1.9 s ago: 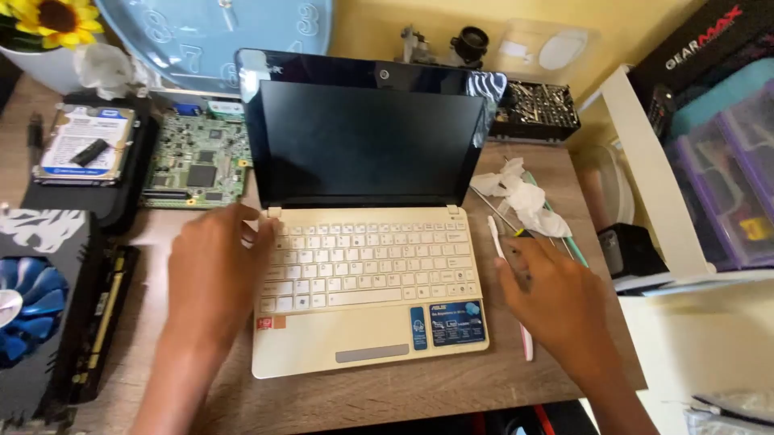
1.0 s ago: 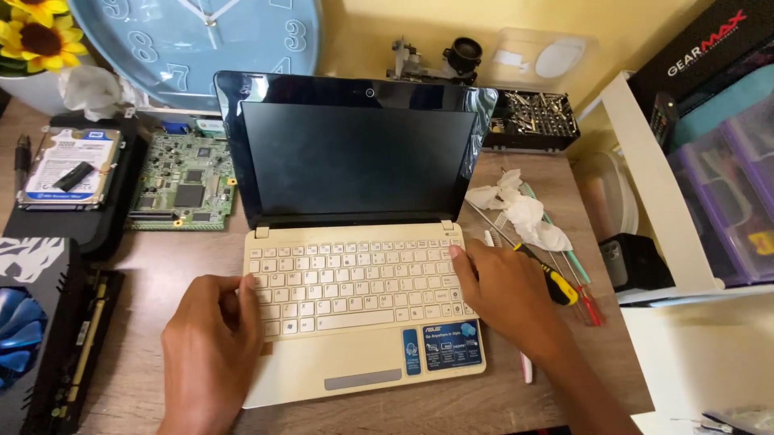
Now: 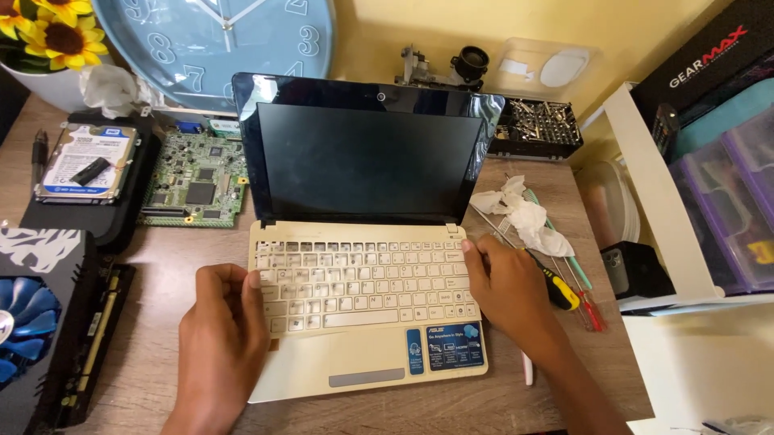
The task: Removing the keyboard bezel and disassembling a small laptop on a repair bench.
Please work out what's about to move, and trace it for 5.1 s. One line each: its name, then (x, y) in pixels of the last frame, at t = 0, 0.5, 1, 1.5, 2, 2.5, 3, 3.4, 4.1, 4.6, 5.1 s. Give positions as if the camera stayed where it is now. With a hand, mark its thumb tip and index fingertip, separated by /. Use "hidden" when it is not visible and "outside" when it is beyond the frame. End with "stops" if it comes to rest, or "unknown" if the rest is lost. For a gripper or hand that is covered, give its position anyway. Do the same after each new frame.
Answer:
left hand: (257, 281)/(245, 283) (257, 279)/(250, 283) (251, 279)/(247, 248) (250, 276)/(244, 246) (246, 262)/(247, 234) (254, 281)/(257, 259) (296, 292)/(254, 265) (300, 293)/(252, 266) (302, 296)/(254, 269) stops
right hand: (466, 247)/(478, 273) (460, 234)/(457, 230) (463, 261)/(462, 258) (464, 262)/(466, 268) (465, 265)/(467, 265) (465, 263)/(471, 270) (462, 250)/(457, 264) (454, 245)/(459, 249) (433, 245)/(466, 245) (441, 240)/(466, 246) (442, 242)/(462, 248)

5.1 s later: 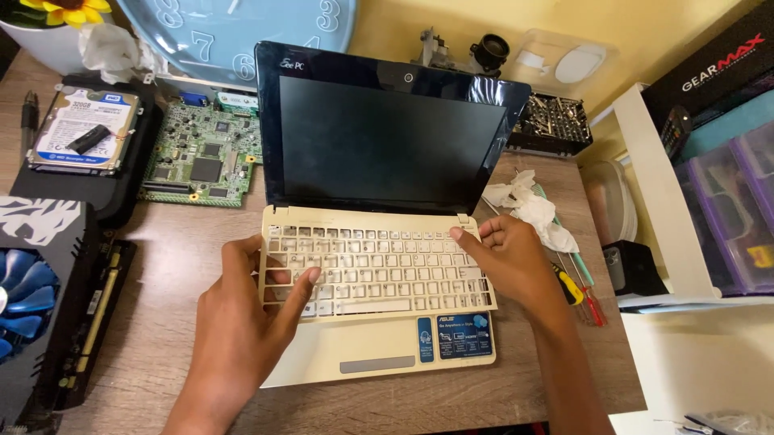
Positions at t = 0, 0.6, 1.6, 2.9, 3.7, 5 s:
left hand: (313, 281)/(267, 250) (303, 275)/(267, 246) (303, 276)/(264, 243) (286, 267)/(267, 216) (329, 294)/(260, 223) (333, 292)/(261, 226)
right hand: (454, 232)/(472, 239) (480, 223)/(477, 244) (448, 224)/(471, 219) (468, 238)/(473, 233) (482, 230)/(480, 242) (467, 242)/(476, 246)

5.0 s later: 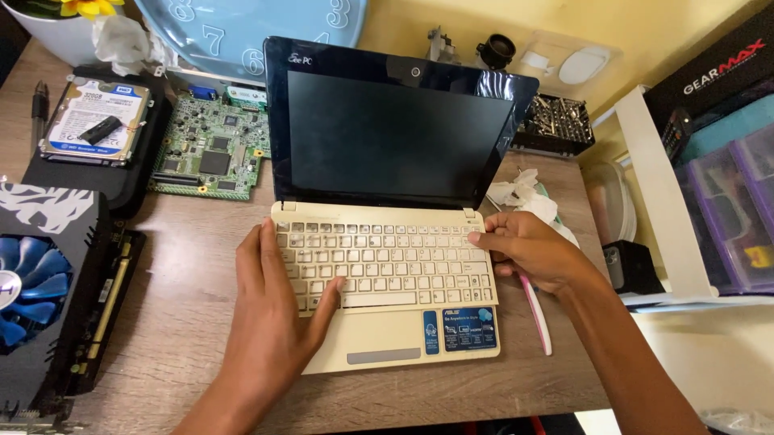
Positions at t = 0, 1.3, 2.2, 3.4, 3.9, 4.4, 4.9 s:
white ASUS netbook: (385, 210) (385, 210) (390, 209) (484, 223) (406, 232) (464, 253) (460, 274)
left hand: (338, 285)/(268, 219) (332, 279)/(311, 214) (335, 291)/(291, 227) outside/(642, 298) (487, 335)/(483, 369) (441, 381)/(424, 305) outside
right hand: (469, 239)/(477, 242) (463, 233)/(457, 239) (466, 251)/(456, 247) (590, 383)/(638, 342) (496, 415)/(509, 362) (561, 259)/(637, 175) (589, 208)/(570, 212)

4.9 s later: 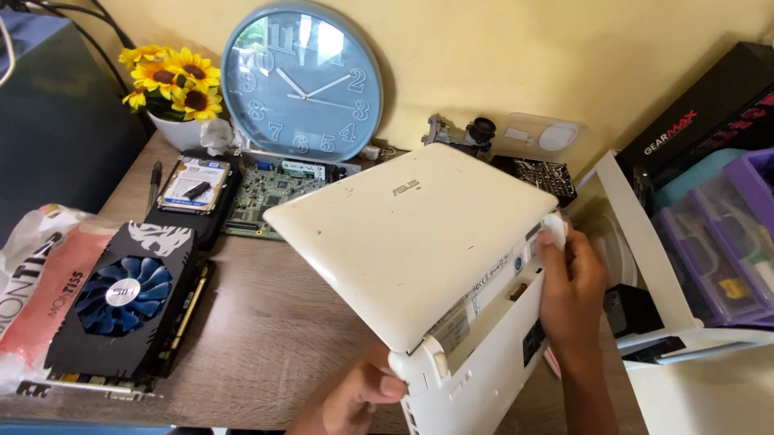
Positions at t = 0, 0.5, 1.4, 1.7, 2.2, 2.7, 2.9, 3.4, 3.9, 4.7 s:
white ASUS netbook: (441, 278) (466, 269) (464, 282) (461, 284) (455, 260) (472, 253) (477, 251) (480, 247) (454, 253) (462, 239)
left hand: outside/(400, 391) (413, 347)/(424, 304) (419, 372)/(444, 338) (425, 373)/(451, 342) (488, 391)/(487, 349) (554, 406)/(530, 339) (572, 415)/(538, 344) (550, 398)/(533, 345) (454, 343)/(461, 348) (343, 261)/(320, 202)
right hand: (546, 236)/(537, 241) (587, 234)/(581, 239) (564, 238)/(558, 267) (557, 239)/(545, 260) (532, 239)/(516, 256) (532, 248)/(523, 272) (529, 244)/(518, 264) (533, 239)/(517, 255) (543, 232)/(526, 242) (571, 264)/(577, 269)

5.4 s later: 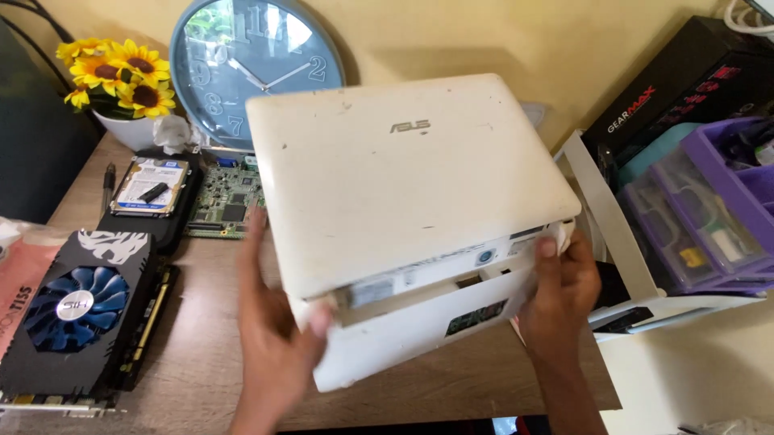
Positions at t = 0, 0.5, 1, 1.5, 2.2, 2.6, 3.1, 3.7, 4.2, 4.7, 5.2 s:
white ASUS netbook: (417, 230) (455, 243) (477, 222) (387, 240) (377, 237) (379, 239) (370, 237) stops
cream keyboard bezel: hidden (453, 333) (430, 250) (385, 283) (375, 271) (375, 272) (367, 273) stops
left hand: (339, 307)/(286, 242) (436, 406)/(430, 319) (475, 357)/(469, 310) (278, 258)/(289, 303) (290, 262)/(295, 297) (292, 264)/(279, 286) (362, 356)/(343, 310) (353, 345)/(342, 312) (314, 345)/(300, 319) (300, 338)/(277, 316) (313, 332)/(300, 315)
right hand: (544, 239)/(537, 230) (501, 264)/(489, 237) unknown

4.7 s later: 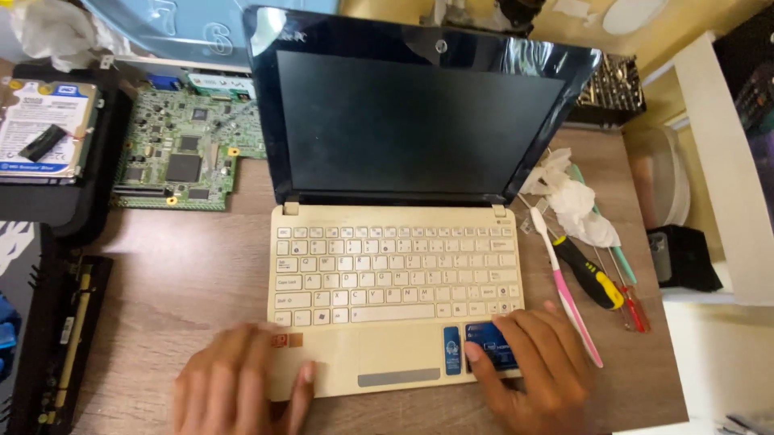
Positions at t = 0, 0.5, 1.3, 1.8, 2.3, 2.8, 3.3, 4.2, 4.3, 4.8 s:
white ASUS netbook: (397, 210) (397, 210) (397, 210) (397, 210) (397, 210) (397, 210) (397, 210) (397, 210) (404, 220) (408, 225)
left hand: (309, 365)/(273, 332) (327, 359)/(305, 330) (294, 334)/(286, 280) (295, 341)/(279, 282) (296, 348)/(279, 288) (284, 361)/(280, 314) (281, 363)/(277, 319) (328, 185)/(240, 120) (330, 178)/(293, 137) (267, 162)/(256, 110)
right hand: (469, 343)/(494, 327) (439, 359)/(480, 326) (296, 350)/(279, 237) (276, 366)/(269, 232) (307, 314)/(334, 238) (321, 316)/(334, 234) (434, 286)/(447, 215) (501, 189)/(549, 136) (501, 183)/(521, 147) (554, 163)/(555, 107)

